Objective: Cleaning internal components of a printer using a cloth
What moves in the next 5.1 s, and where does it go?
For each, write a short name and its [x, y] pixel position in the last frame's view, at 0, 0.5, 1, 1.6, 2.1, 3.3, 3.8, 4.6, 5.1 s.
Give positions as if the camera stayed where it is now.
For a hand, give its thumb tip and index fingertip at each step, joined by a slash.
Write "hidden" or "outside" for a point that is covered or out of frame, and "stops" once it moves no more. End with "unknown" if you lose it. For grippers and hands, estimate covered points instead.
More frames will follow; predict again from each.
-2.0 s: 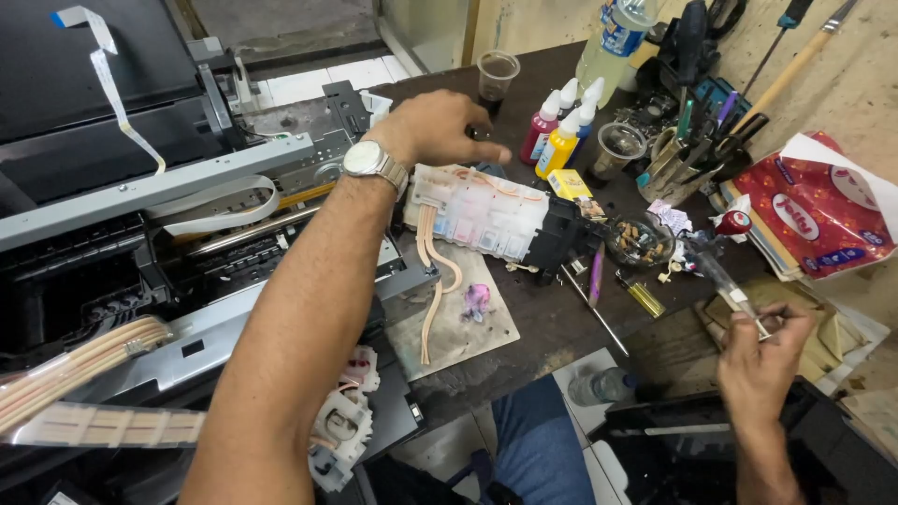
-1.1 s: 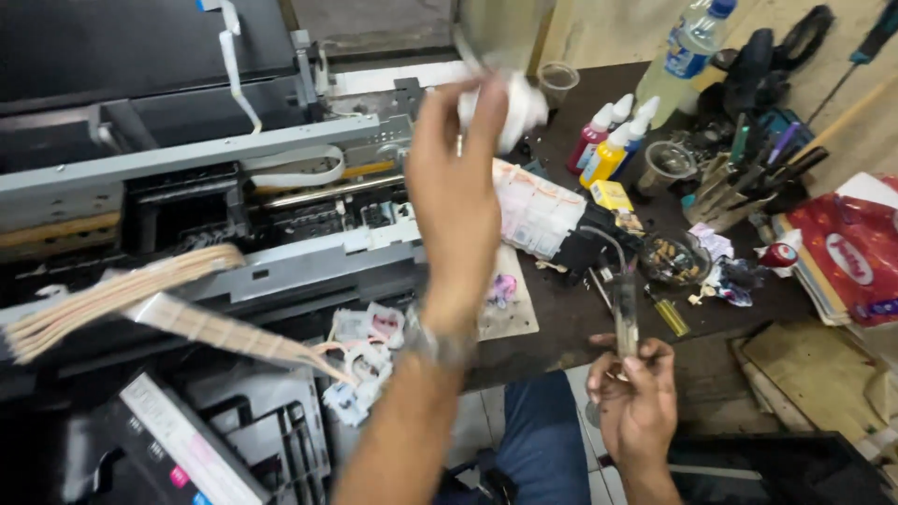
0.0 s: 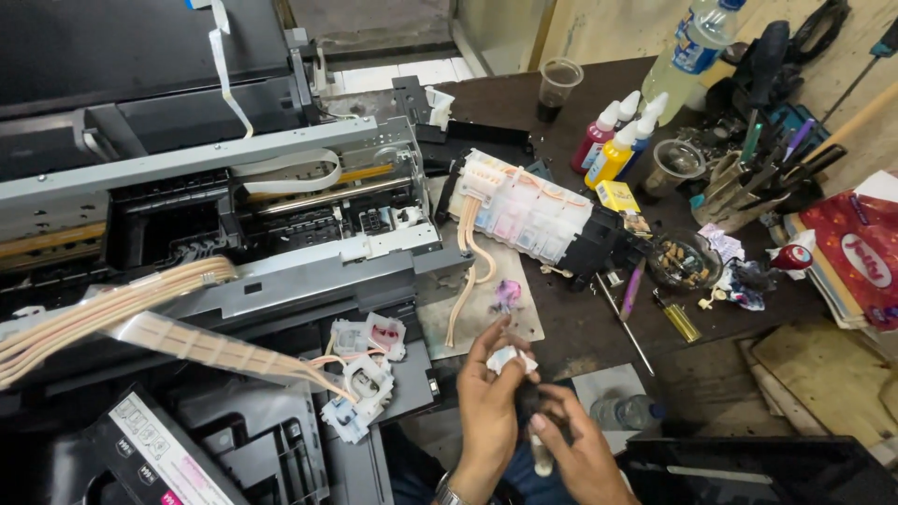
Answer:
syringe with tube: [536, 432] [539, 412] [595, 357] [558, 325] [570, 334] [752, 306] [743, 285] [720, 277] [711, 312]
small crumpled white tissue: [509, 361] [491, 357] [482, 354] [496, 349] [504, 336] [508, 335] [504, 333] [503, 335] [531, 330]
left hand: [525, 357]/[512, 318] [503, 339]/[499, 323] [494, 341]/[496, 330] [500, 344]/[507, 328] [501, 351]/[499, 311] [494, 344]/[505, 319] [502, 340]/[502, 320] [502, 342]/[502, 322] [519, 340]/[533, 319]
right hand: [537, 414]/[533, 388] [544, 422]/[539, 409] [568, 363]/[573, 339] [544, 335]/[561, 311] [567, 349]/[573, 328] [762, 337]/[780, 319] [740, 301]/[769, 293] [724, 292]/[751, 280] [580, 261]/[632, 198]

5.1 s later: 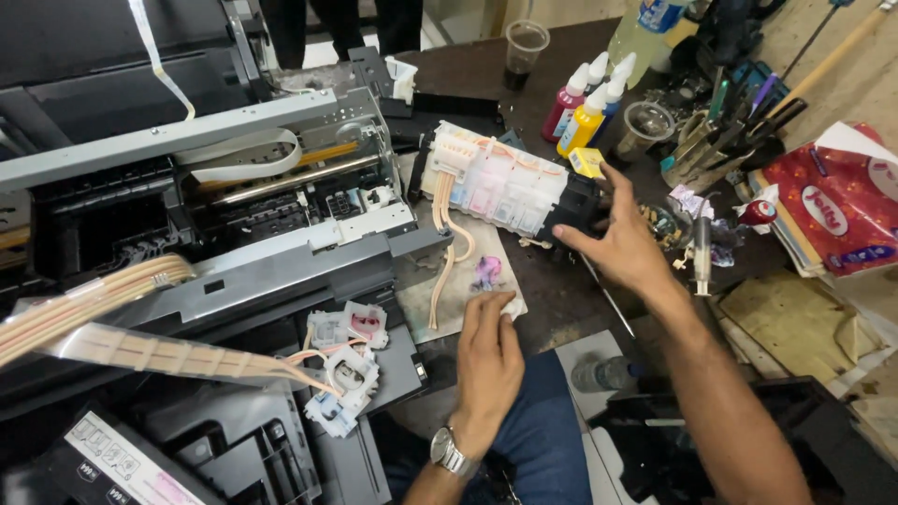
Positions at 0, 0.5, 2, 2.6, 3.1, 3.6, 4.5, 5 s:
small crumpled white tissue: [514, 306] [515, 274] [533, 281] hidden hidden [535, 250] [527, 268] [512, 266]
translucent ink tank assembly with tubes: [508, 188] [512, 181] [507, 184] [536, 151] [545, 142] [549, 161] [557, 173] [549, 195]
left hand: [503, 317]/[515, 294] [519, 282]/[510, 254] [531, 288]/[533, 264] [495, 208]/[495, 187] [523, 230]/[527, 230] [530, 253]/[531, 257] [520, 282]/[527, 271] [503, 284]/[508, 270]
right hand: [557, 231]/[605, 164] [576, 206]/[613, 165] [515, 211]/[529, 159] [545, 172]/[563, 121] [548, 165]/[569, 123] [555, 179]/[578, 138] [556, 192]/[583, 151] [551, 211]/[580, 177]

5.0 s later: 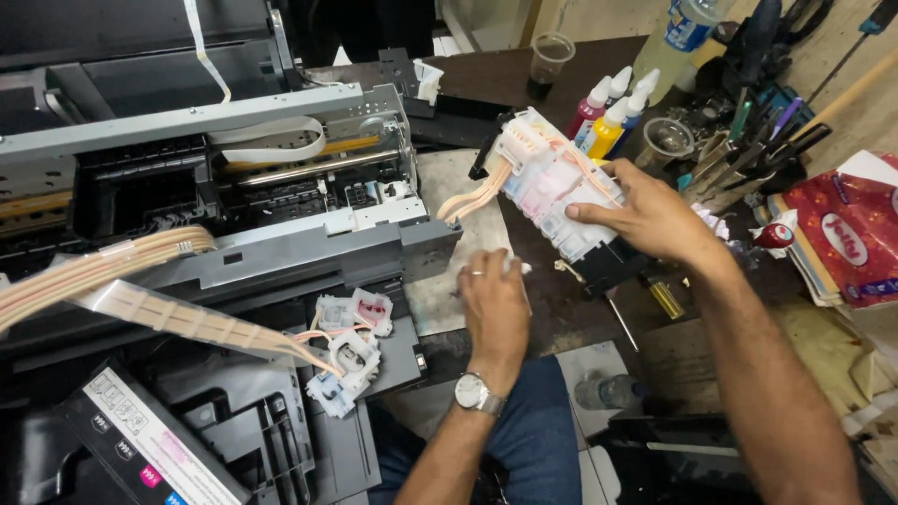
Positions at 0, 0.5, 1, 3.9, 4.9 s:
small crumpled white tissue: [521, 267] [528, 289] [529, 287] [494, 275] hidden
translucent ink tank assembly with tubes: [561, 196] [557, 227] [558, 222] [575, 209] [575, 209]
long black plastic cover: [456, 122] [456, 122] [456, 122] [606, 115] [545, 220]
left hand: [511, 284]/[517, 271] [521, 307]/[526, 284] [523, 302]/[527, 281] [519, 379]/[541, 361] [544, 248]/[524, 217]
right hand: [563, 213]/[595, 184] [557, 243]/[596, 217] [549, 251]/[595, 221] [562, 96]/[574, 55] [545, 321]/[567, 223]

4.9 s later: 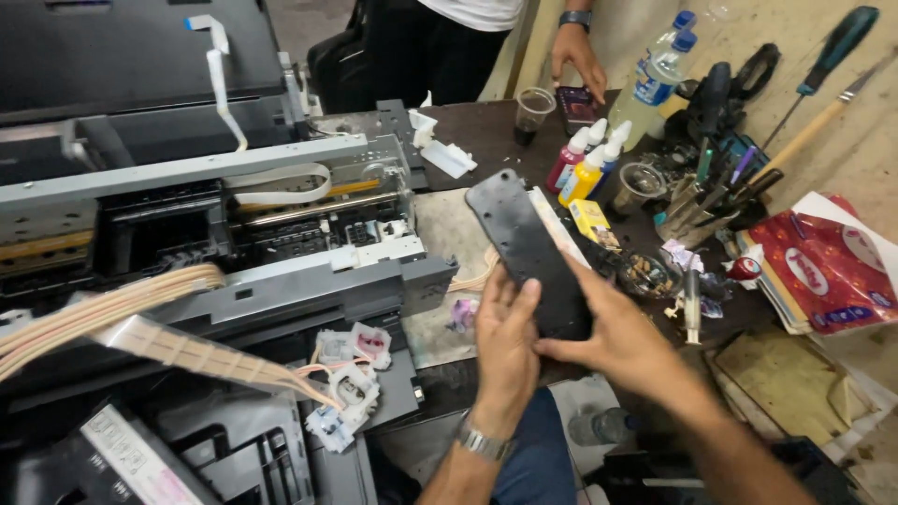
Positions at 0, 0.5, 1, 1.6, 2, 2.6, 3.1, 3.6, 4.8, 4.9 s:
long black plastic cover: [530, 257] [496, 289] [502, 281] [502, 276] [516, 279] [522, 298] [494, 261] [504, 226] [507, 244] [502, 245]
white tissue sheet: [845, 222] [845, 222] [682, 233] [491, 247] [495, 179] [512, 193] [525, 222] [540, 305] [557, 297] [549, 292]
left hand: [530, 282]/[511, 253] [466, 278]/[505, 256] [470, 261]/[502, 240] [480, 238]/[503, 221] [479, 247]/[505, 230] [493, 250]/[518, 233] [465, 245]/[490, 225] [475, 232]/[476, 219] [472, 229]/[539, 233] [468, 229]/[537, 236]
right hand: [534, 351]/[551, 258] [593, 322]/[594, 290] [806, 205]/[815, 201] [489, 307]/[464, 252] [485, 232]/[466, 182] [507, 260]/[476, 203] [522, 263]/[495, 220] [527, 325]/[539, 276] [545, 298]/[557, 280] [541, 290]/[552, 283]

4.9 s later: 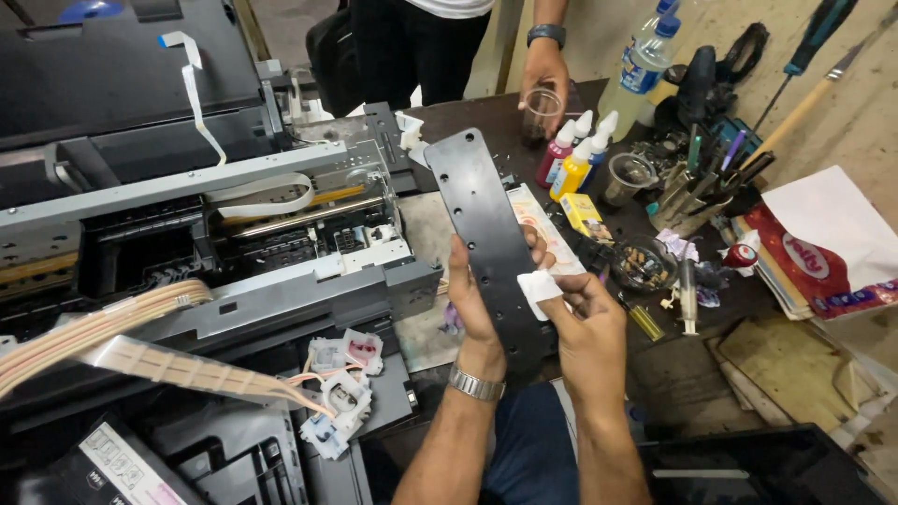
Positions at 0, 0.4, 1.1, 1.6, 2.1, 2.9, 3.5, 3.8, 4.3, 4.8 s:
long black plastic cover: [491, 245] [488, 240] [487, 241] [497, 227] [493, 214] [497, 222] [511, 228] [500, 229] [521, 252] [488, 218]
white tissue sheet: [539, 292] [557, 299] [554, 300] [560, 307] [562, 297] [549, 267] [538, 237] [543, 228] [483, 188] [467, 225]
left hand: [455, 231]/[526, 235] [457, 232]/[514, 226] [455, 231]/[517, 235] [500, 238]/[475, 208] [497, 239]/[450, 202] [493, 228]/[470, 198] [470, 229]/[484, 202] [452, 226]/[495, 202] [471, 232]/[506, 206] [443, 229]/[482, 215]
right hand: [534, 289]/[546, 280] [566, 301]/[565, 278] [552, 310]/[557, 291] [562, 314]/[567, 300] [567, 309]/[571, 275] [560, 285]/[551, 250] [549, 255]/[548, 235] [559, 240]/[553, 220] [517, 206]/[515, 180] [498, 257]/[469, 247]

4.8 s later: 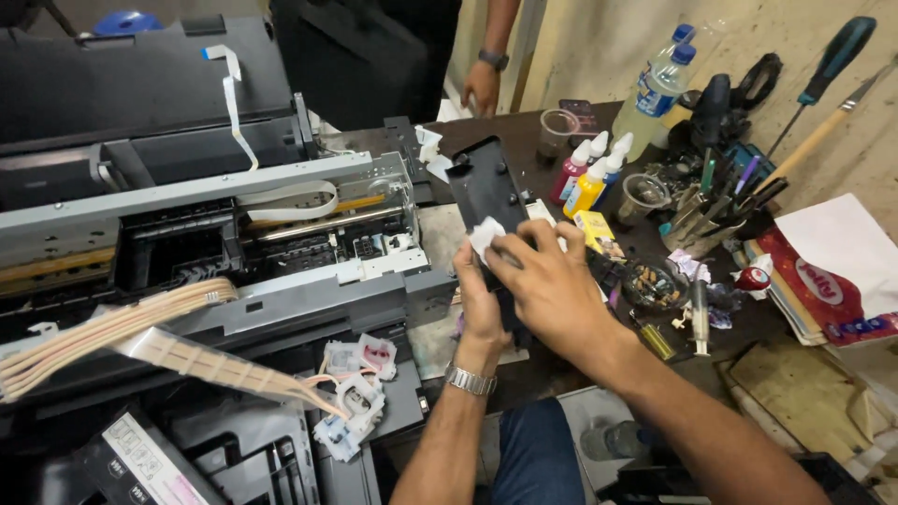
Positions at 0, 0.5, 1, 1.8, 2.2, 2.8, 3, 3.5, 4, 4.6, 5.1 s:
long black plastic cover: [505, 231] [528, 252] [525, 267] [532, 267] [530, 263] [532, 264] [528, 265] [527, 257] [524, 255] [513, 252] [516, 250]
white tissue sheet: [487, 237] [506, 281] [503, 208] [533, 191] [536, 183] [534, 206] [532, 208] [573, 194] [529, 231] [525, 255] [533, 283]
left hand: [461, 240]/[500, 228] [484, 252]/[527, 259] [488, 255]/[502, 230] [507, 273]/[513, 243] [510, 264]/[513, 235] [505, 259]/[509, 233] [506, 257]/[508, 230] [505, 254]/[511, 228] [495, 248]/[515, 223] [479, 242]/[498, 219] [460, 242]/[500, 220]
right hand: [515, 269]/[487, 258] [534, 292]/[522, 295] [514, 244]/[498, 233] [539, 190]/[540, 184] [543, 192]/[551, 191] [544, 218]/[544, 207] [539, 215]/[546, 211] [585, 203]/[586, 198] [528, 237]/[542, 237] [533, 265]/[534, 259] [536, 294]/[538, 285]

